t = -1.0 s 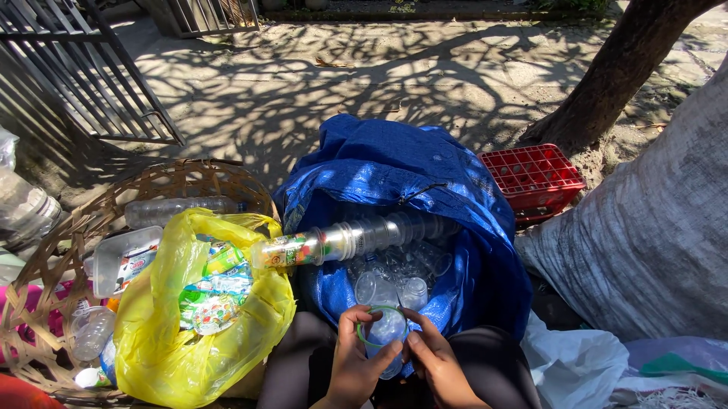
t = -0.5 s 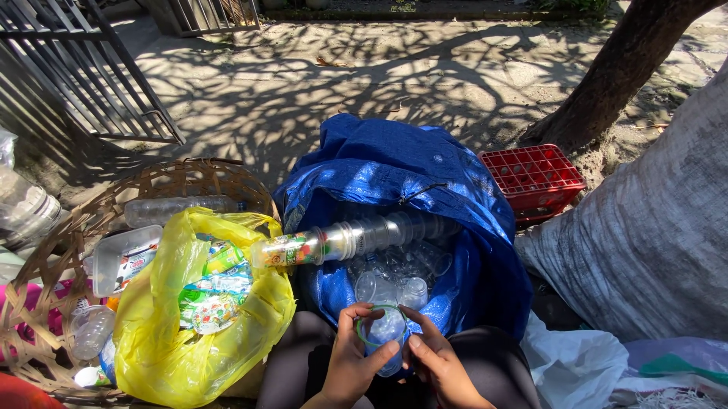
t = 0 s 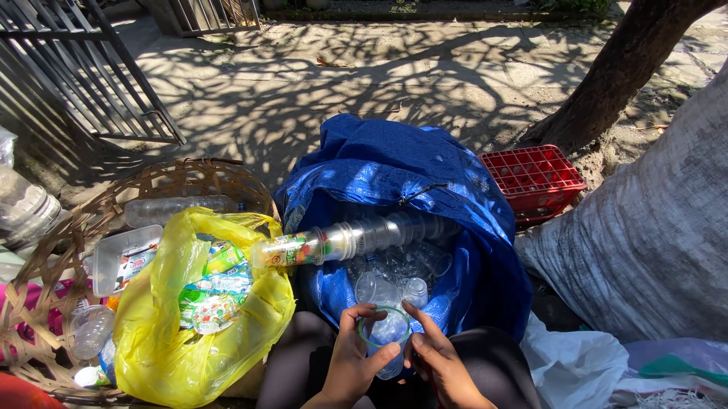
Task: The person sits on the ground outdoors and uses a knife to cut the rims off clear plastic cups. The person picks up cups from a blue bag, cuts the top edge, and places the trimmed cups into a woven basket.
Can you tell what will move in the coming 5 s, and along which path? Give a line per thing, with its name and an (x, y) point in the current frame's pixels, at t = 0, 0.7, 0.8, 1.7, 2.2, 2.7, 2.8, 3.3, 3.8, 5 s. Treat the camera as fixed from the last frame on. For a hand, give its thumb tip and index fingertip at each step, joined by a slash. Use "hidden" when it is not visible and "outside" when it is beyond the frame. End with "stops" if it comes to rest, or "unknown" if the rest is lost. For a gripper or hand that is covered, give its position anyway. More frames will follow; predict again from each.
clear plastic cup: (387, 344) (386, 346) (385, 345) (379, 330) (382, 342) (382, 330) (383, 326) (383, 327) (366, 331) (371, 368)
small red-handled knife: hidden (423, 349) (427, 354) (401, 335) (411, 326) (412, 339) (419, 334) (423, 341) (409, 326) (393, 337)
green plastic cup rim ring: (383, 327) (385, 331) (385, 331) (378, 318) (378, 324) hidden hidden hidden (348, 307) (352, 329)
left hand: (394, 351)/(374, 309) (389, 357)/(380, 309) (387, 357)/(380, 309) (390, 345)/(368, 296) (387, 341)/(375, 306) (333, 317)/(368, 297) (341, 313)/(362, 295) (359, 343)/(349, 288) (364, 330)/(342, 289) (363, 322)/(370, 319)
right hand: (412, 336)/(405, 304) (418, 341)/(402, 315) (417, 340)/(401, 317) (405, 347)/(404, 311) (410, 333)/(404, 314) (401, 345)/(394, 328) (399, 347)/(401, 324) (392, 353)/(403, 320) (417, 327)/(405, 309) (398, 352)/(391, 320)

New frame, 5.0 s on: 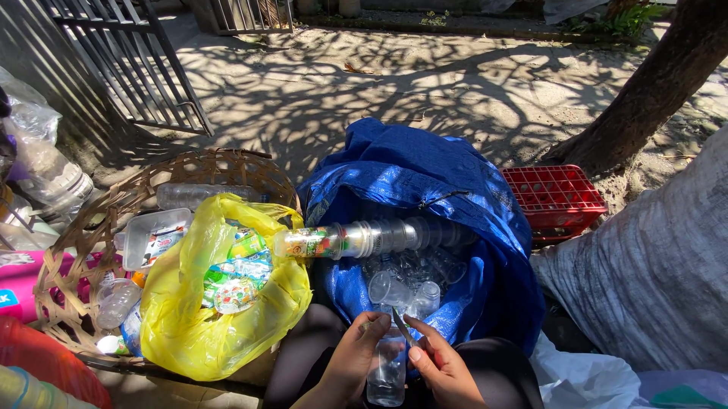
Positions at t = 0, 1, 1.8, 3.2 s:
green plastic cup rim ring: (371, 326) (384, 327) (388, 334) (383, 333)
left hand: (382, 320)/(389, 318) (395, 346)/(388, 307) (392, 356)/(394, 306) (385, 343)/(386, 312)
right hand: (414, 353)/(408, 322) (418, 353)/(410, 315) (426, 347)/(408, 320) (417, 334)/(398, 326)

